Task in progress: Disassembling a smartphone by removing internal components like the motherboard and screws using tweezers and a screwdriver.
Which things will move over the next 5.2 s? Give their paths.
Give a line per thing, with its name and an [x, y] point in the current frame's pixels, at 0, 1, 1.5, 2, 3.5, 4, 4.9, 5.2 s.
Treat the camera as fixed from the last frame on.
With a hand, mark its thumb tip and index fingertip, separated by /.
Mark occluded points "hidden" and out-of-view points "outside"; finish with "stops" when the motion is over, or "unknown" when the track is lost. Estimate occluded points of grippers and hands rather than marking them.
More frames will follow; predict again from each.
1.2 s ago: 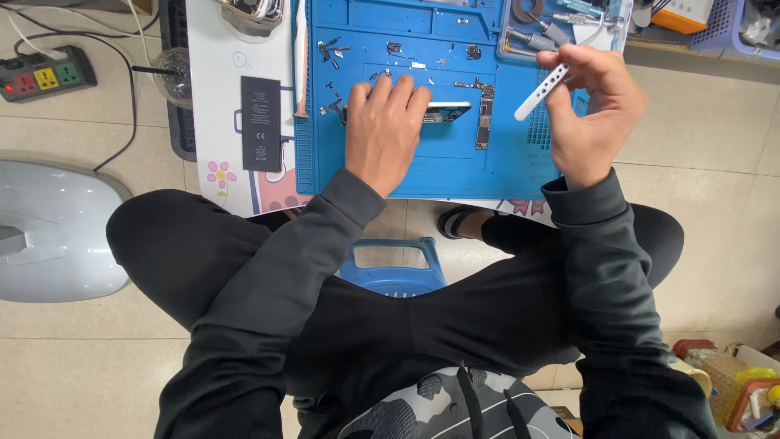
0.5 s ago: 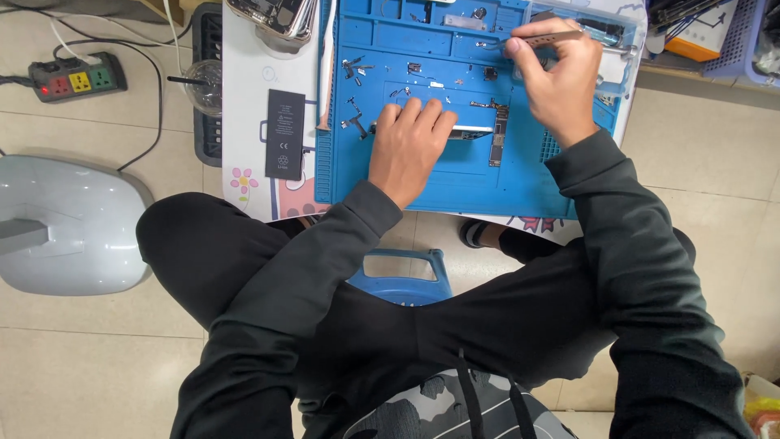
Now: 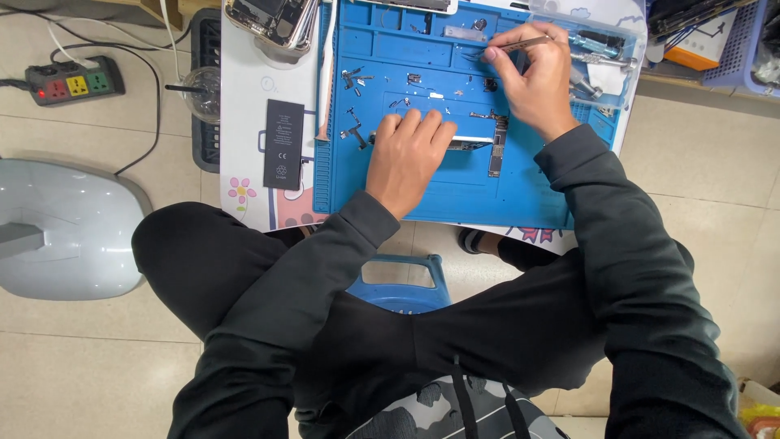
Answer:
curved metal tweezers: [512, 46] [508, 49] [535, 60] [538, 128] [514, 158] [510, 162] [519, 150] [554, 154]
left hand: [428, 128]/[439, 133] [432, 127]/[442, 131] [464, 145]/[460, 122] [457, 138]/[457, 137] [452, 135]/[460, 134] [451, 136]/[460, 133] [453, 137]/[461, 129] [465, 143]/[468, 124]
right hand: [489, 48]/[490, 48] [486, 50]/[488, 50] [513, 58]/[510, 57] [514, 127]/[512, 126] [488, 152]/[488, 150] [485, 155]/[484, 154] [494, 145]/[495, 143] [528, 148]/[528, 146]

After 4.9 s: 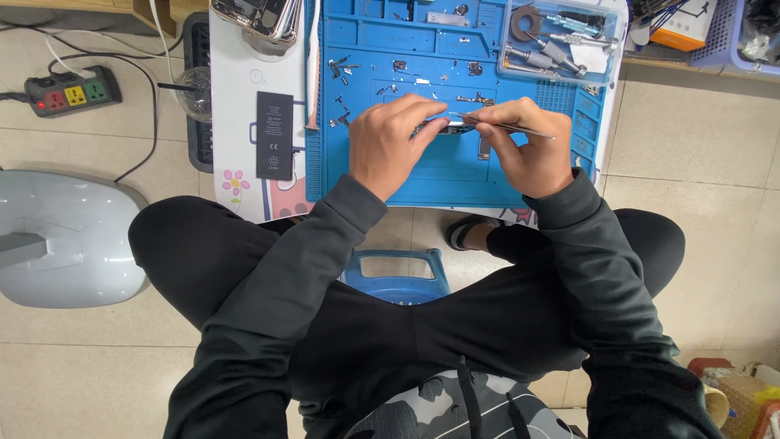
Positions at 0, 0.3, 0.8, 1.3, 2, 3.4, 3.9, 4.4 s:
curved metal tweezers: [503, 126] [538, 127] [500, 158] [486, 143] [482, 143] [483, 143] [488, 144] [605, 111]
right hand: [479, 122]/[480, 120] [511, 122]/[512, 121] [483, 149]/[483, 150] [471, 138]/[469, 139] [466, 138]/[466, 137] [467, 138]/[468, 139] [469, 138]/[470, 141] [600, 115]/[609, 95]

